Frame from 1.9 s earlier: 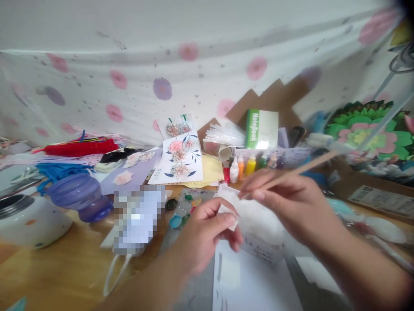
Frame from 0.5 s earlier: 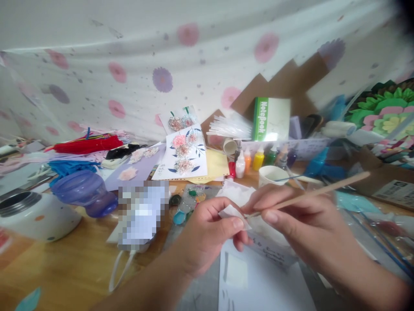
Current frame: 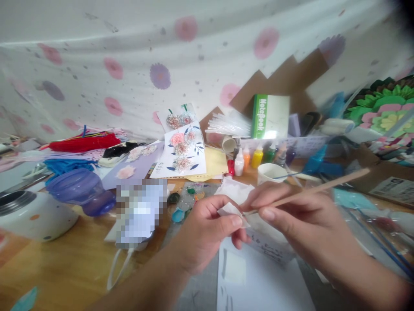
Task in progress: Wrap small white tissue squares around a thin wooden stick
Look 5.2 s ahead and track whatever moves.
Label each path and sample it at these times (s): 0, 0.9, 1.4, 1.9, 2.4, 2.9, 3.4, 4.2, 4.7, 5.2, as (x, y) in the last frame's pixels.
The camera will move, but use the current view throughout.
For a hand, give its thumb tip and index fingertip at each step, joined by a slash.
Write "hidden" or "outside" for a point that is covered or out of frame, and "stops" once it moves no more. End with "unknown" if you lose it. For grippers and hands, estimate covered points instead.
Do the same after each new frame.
thin wooden stick: (305, 192) (307, 193) (306, 193) (308, 195) (310, 199) (307, 194) (308, 191) (289, 172) (292, 177) (280, 175)
small white tissue square: (234, 215) (233, 213) (233, 213) (232, 213) (230, 211) (231, 213) (233, 212) (231, 200) (222, 205) (222, 198)
left hand: (245, 220)/(242, 227) (243, 219)/(239, 223) (244, 219)/(239, 223) (244, 218)/(240, 224) (243, 214)/(241, 221) (242, 210)/(240, 220) (237, 201)/(235, 210) (228, 206)/(224, 216) (221, 210)/(218, 218) (219, 197)/(218, 208)
right hand: (258, 213)/(251, 211) (255, 216)/(250, 216) (253, 214)/(249, 213) (251, 214)/(249, 223) (249, 212)/(248, 227) (256, 212)/(253, 220) (253, 206)/(251, 214) (254, 185)/(255, 190) (255, 189)/(257, 196) (251, 191)/(254, 198)

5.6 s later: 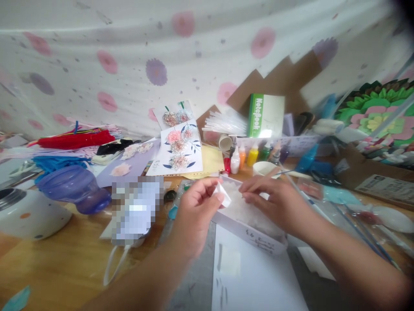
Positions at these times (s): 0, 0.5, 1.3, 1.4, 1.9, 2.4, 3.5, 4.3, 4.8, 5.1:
thin wooden stick: (272, 179) (271, 177) (296, 187) (294, 190) (294, 189) (300, 188) (269, 178) (296, 189) (298, 193) (299, 194)
small white tissue square: (222, 194) (216, 190) (224, 198) (225, 198) (228, 199) (230, 200) (209, 194) (228, 207) (226, 206) (225, 205)
left hand: (224, 192)/(222, 187) (218, 186)/(218, 192) (225, 189)/(223, 203) (225, 189)/(221, 204) (228, 192)/(227, 207) (224, 193)/(218, 192) (210, 191)/(208, 202) (236, 205)/(223, 197) stops
right hand: (244, 193)/(245, 200) (241, 199)/(238, 204) (246, 198)/(241, 200) (243, 201)/(237, 204) (245, 199)/(240, 203) (248, 195)/(241, 199) (245, 188)/(245, 195) (248, 200)/(242, 205) (248, 204)/(240, 207) (247, 205)/(240, 207)

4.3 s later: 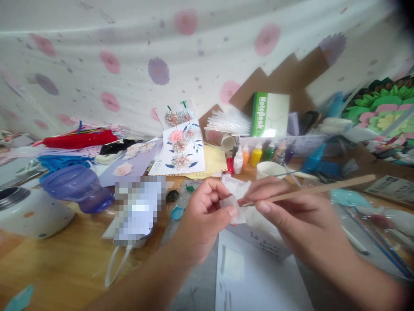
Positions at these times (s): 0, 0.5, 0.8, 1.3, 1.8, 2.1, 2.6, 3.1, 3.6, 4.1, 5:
thin wooden stick: (307, 191) (309, 196) (310, 197) (310, 197) (311, 198) (310, 198) (310, 199) (310, 199) (311, 208) (310, 205) (291, 193)
small white tissue square: (232, 209) (230, 207) (230, 207) (230, 207) (230, 207) (230, 208) (230, 208) (230, 209) (230, 208) (227, 202) (234, 203)
left hand: (240, 207)/(227, 198) (239, 205)/(227, 196) (241, 206)/(227, 196) (242, 206)/(227, 196) (242, 205)/(227, 196) (242, 206)/(227, 196) (242, 207)/(227, 197) (241, 207)/(228, 196) (241, 207)/(228, 197) (237, 201)/(225, 197) (235, 205)/(230, 209)
right hand: (254, 202)/(248, 207) (254, 206)/(246, 209) (253, 207)/(246, 209) (253, 206)/(246, 209) (254, 207)/(247, 210) (252, 207)/(246, 211) (253, 207)/(247, 212) (253, 207)/(248, 213) (251, 211)/(247, 214) (250, 209)/(246, 213) (244, 202)/(240, 209)

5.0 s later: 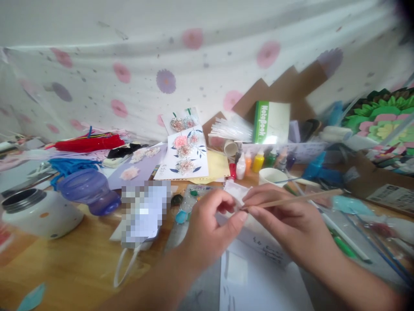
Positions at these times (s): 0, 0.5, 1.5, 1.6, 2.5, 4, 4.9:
thin wooden stick: (292, 200) (281, 183) (388, 260) (408, 289) outside (351, 285) (302, 197)
small white tissue square: (238, 208) (229, 199) (229, 205) (228, 204) hidden hidden hidden
small white tissue square: hidden hidden hidden hidden hidden (295, 283) (247, 224)
left hand: (239, 210)/(234, 214) (223, 199)/(221, 205) (230, 212)/(231, 217) (230, 210)/(231, 216) (236, 204)/(229, 198) (292, 282)/(278, 257) (250, 224)/(246, 214)
right hand: (248, 207)/(245, 214) (253, 194)/(256, 203) (345, 263)/(348, 275) (362, 277)/(363, 292) outside (315, 283)/(312, 293) (260, 211)/(257, 215)

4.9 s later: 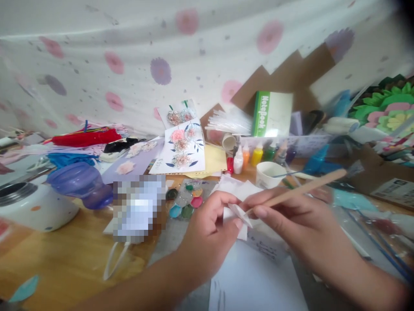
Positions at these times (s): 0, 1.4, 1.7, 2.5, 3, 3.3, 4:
thin wooden stick: (296, 192) (310, 246) (318, 231) (306, 182) (317, 198) (317, 213) (311, 223)
small white tissue square: (239, 219) (238, 217) (240, 210) (234, 200) (230, 212) (233, 220) (233, 214)
left hand: (242, 220)/(238, 209) (232, 208)/(231, 217) (232, 205)/(230, 216) (224, 203)/(222, 214) (227, 213)/(221, 224) (237, 216)/(229, 221) (237, 203)/(227, 196)
right hand: (251, 207)/(247, 211) (258, 221)/(245, 223) (262, 219)/(252, 219) (259, 189)/(255, 195) (258, 201)/(254, 208) (259, 216)/(250, 223) (256, 218)/(247, 220)

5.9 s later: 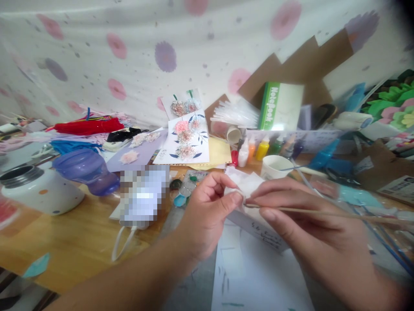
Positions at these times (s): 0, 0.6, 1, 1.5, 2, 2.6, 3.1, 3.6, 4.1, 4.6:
thin wooden stick: (327, 214) (332, 207) (331, 206) (303, 175) (290, 180) (342, 183) (336, 184) stops
small white tissue square: (235, 198) (227, 195) (241, 201) (238, 188) (226, 199) (242, 202) (244, 212) (245, 214) stops
left hand: (244, 193)/(232, 190) (226, 189)/(223, 189) (244, 202)/(238, 211) (231, 187)/(225, 198) (223, 196)/(212, 204) (241, 197)/(230, 201) (248, 208)/(236, 200) (250, 211)/(237, 202) stops
right hand: (259, 205)/(254, 209) (262, 202)/(255, 207) (260, 202)/(252, 207) (259, 185)/(257, 191) (260, 189)/(258, 197) (271, 197)/(267, 202) (270, 202)/(268, 201) (265, 205)/(267, 213) stops

